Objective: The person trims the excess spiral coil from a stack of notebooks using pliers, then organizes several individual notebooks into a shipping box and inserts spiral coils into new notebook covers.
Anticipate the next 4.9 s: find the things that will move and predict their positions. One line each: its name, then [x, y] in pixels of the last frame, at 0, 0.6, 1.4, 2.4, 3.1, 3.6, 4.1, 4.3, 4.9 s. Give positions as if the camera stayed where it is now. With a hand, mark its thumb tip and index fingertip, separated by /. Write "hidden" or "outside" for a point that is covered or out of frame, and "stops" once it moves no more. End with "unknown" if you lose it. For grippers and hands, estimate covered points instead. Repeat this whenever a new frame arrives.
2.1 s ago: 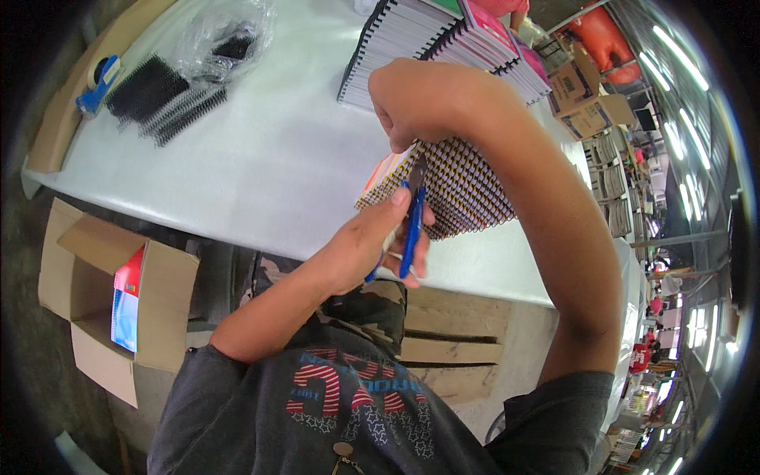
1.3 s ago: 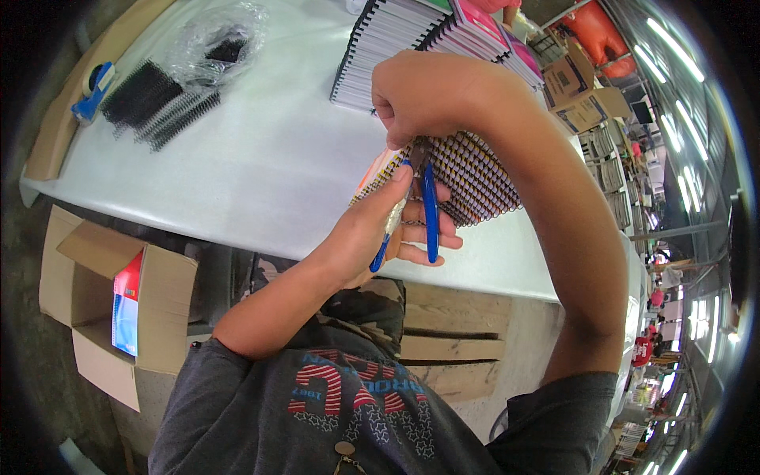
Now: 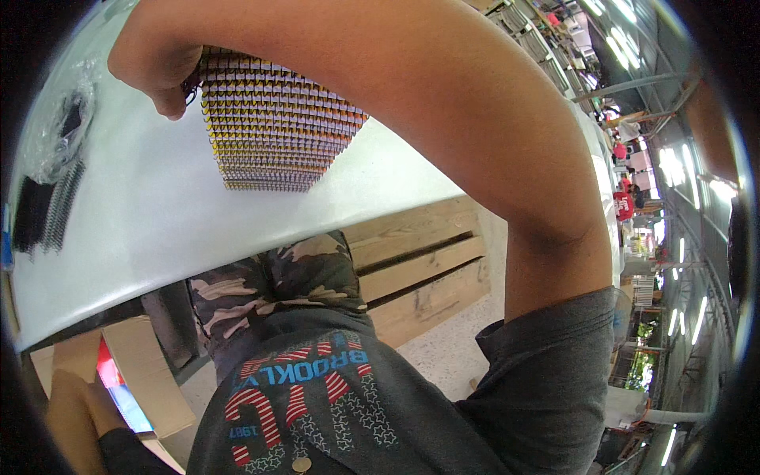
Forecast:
blue-handled pliers: [108, 340] [227, 203] [226, 158] [226, 136] [225, 131] [206, 130] [174, 189] [112, 214] [93, 234]
black coil offcuts: [191, 88] hidden hidden [178, 90] [161, 87] [158, 82] [147, 36] hidden hidden
right hand: [178, 96]/[176, 66] [178, 102]/[183, 71] [184, 98]/[185, 76] [154, 102]/[166, 78] [137, 93]/[153, 76] [132, 91]/[151, 72] [106, 51]/[133, 38] unknown

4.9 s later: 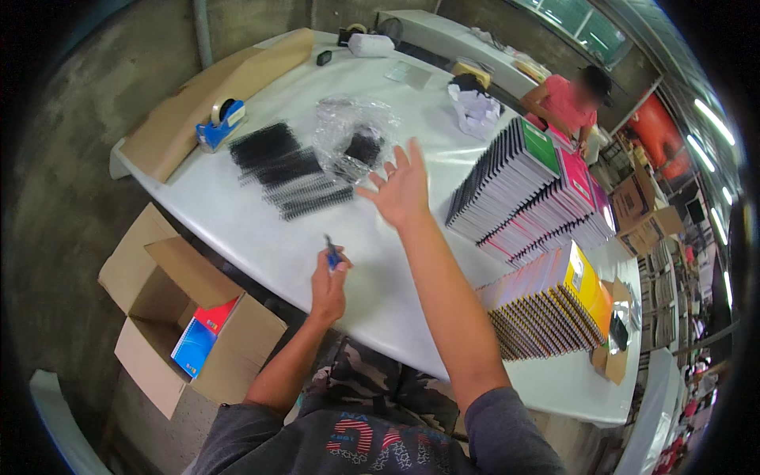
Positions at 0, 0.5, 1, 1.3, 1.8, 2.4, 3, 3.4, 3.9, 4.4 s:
blue-handled pliers: [332, 254] [479, 317] [526, 324] [518, 323] [516, 312] [507, 332] [498, 333] [503, 317] [494, 332] [495, 334]
left hand: [342, 260]/[340, 250] [459, 293]/[497, 315] [514, 305]/[536, 336] [521, 318]/[517, 327] [530, 324]/[508, 316] [495, 305]/[525, 341] [486, 303]/[513, 341] [509, 323]/[499, 324] [487, 304]/[507, 337] [496, 318]/[499, 333]
right hand: [411, 151]/[393, 151] [571, 307]/[583, 295] [565, 305]/[574, 297] [559, 308]/[572, 301] [559, 309]/[573, 300] [556, 312]/[574, 296] [554, 314]/[575, 296] [554, 315]/[576, 295] [550, 317]/[573, 291] [545, 320]/[572, 286]

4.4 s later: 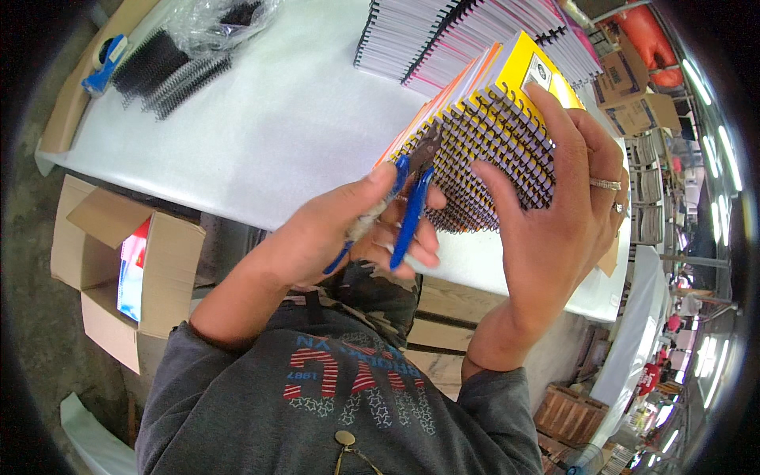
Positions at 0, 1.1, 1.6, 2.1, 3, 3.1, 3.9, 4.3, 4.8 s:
blue-handled pliers: [404, 190] [397, 189] [397, 178] [393, 173] [385, 181] [386, 181] [378, 188] [368, 211] [378, 187]
stack of yellow spiral notebooks: [493, 140] [495, 137] [491, 141] [483, 143] [480, 145] [481, 145] [474, 148] stops
left hand: [389, 159]/[422, 189] [379, 154]/[421, 209] [396, 173]/[419, 200] [401, 186]/[379, 170] [390, 190]/[377, 175] [384, 186]/[385, 185] [378, 195]/[372, 200] [361, 182]/[396, 221] [363, 192]/[382, 209]
right hand: [498, 168]/[537, 99] [500, 174]/[539, 104] [488, 175]/[537, 100] [477, 183]/[539, 99] stops

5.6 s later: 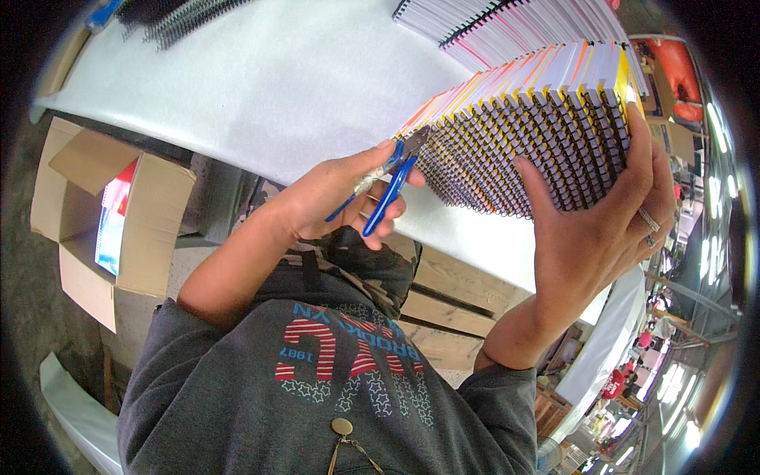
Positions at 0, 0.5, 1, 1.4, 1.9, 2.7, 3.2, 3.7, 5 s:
blue-handled pliers: [389, 176] [396, 149] [387, 156] [381, 167] [385, 157] [367, 169] [363, 171] [362, 167] [382, 146]
stack of yellow spiral notebooks: [534, 133] [528, 131] [527, 131] [527, 132] [529, 129] [527, 133] [526, 134] [528, 134] [518, 137]
left hand: [391, 144]/[413, 185] [388, 152]/[394, 172] [389, 158]/[391, 168] [380, 154]/[392, 174] [386, 162]/[378, 176] [363, 137]/[393, 180] [358, 137]/[390, 184] [365, 139]/[385, 182] [369, 153]/[355, 172]
right hand: [522, 165]/[624, 106] [524, 164]/[624, 106] [525, 163]/[625, 106] [527, 162]/[625, 106] [526, 161]/[624, 106] [530, 161]/[624, 108] [528, 162]/[620, 108] [526, 162]/[620, 108] [441, 206]/[520, 174]

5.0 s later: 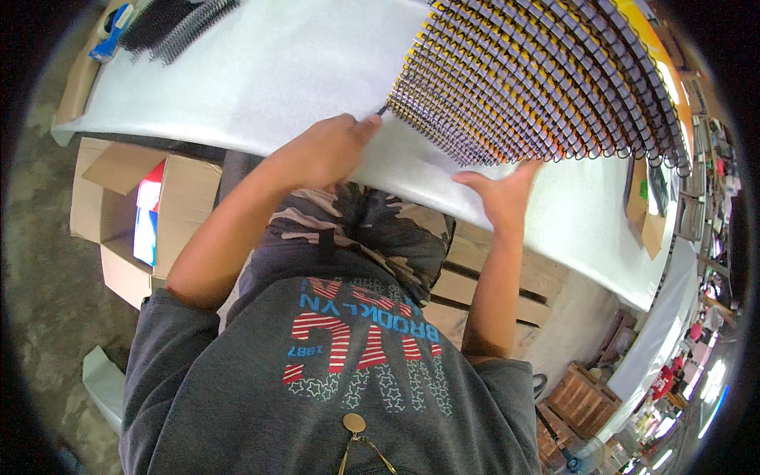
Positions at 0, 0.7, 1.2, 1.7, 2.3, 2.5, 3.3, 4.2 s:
blue-handled pliers: [380, 112] [350, 141] [267, 49] [198, 50] stops
stack of yellow spiral notebooks: [528, 83] [525, 90] [519, 69] [537, 75] [417, 5] outside outside outside
left hand: [367, 120]/[363, 144] [361, 116]/[359, 141] [274, 73]/[258, 51] [263, 54]/[244, 32] [389, 157]/[329, 86] [342, 112]/[287, 56] [321, 6]/outside [334, 5]/outside
right hand: [452, 168]/[543, 128] [437, 153]/[474, 117] [474, 164]/[495, 123] [516, 115]/[530, 86] [422, 117]/[436, 91] [358, 93]/[383, 80] [506, 52]/[512, 54] unknown

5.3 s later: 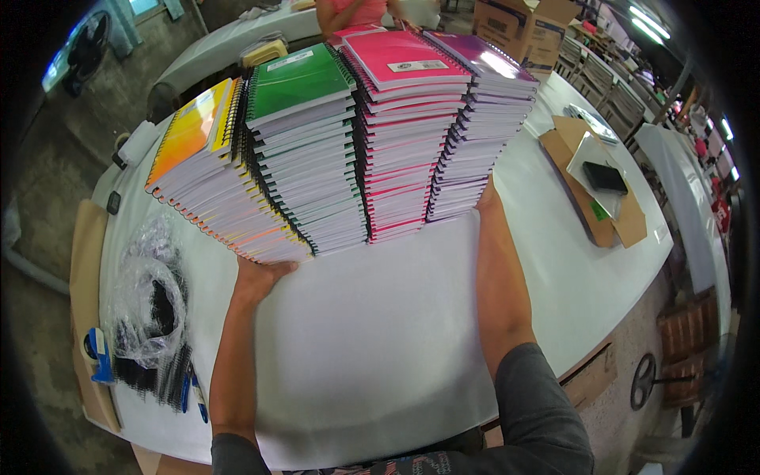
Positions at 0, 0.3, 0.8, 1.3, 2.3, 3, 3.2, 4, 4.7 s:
stack of yellow spiral notebooks: [226, 172] [224, 176] [252, 178] stops
open cardboard box: [160, 463] [160, 463] [160, 463] [160, 463] [160, 463] outside outside outside outside
red notebook stack: outside outside outside outside outside outside outside [206, 467] [203, 471]
left hand: [296, 268]/[281, 239] [292, 266]/[277, 236] [290, 264]/[239, 243] [327, 349]/[298, 321] outside outside outside [204, 460]/[209, 458] [207, 464]/[212, 456]

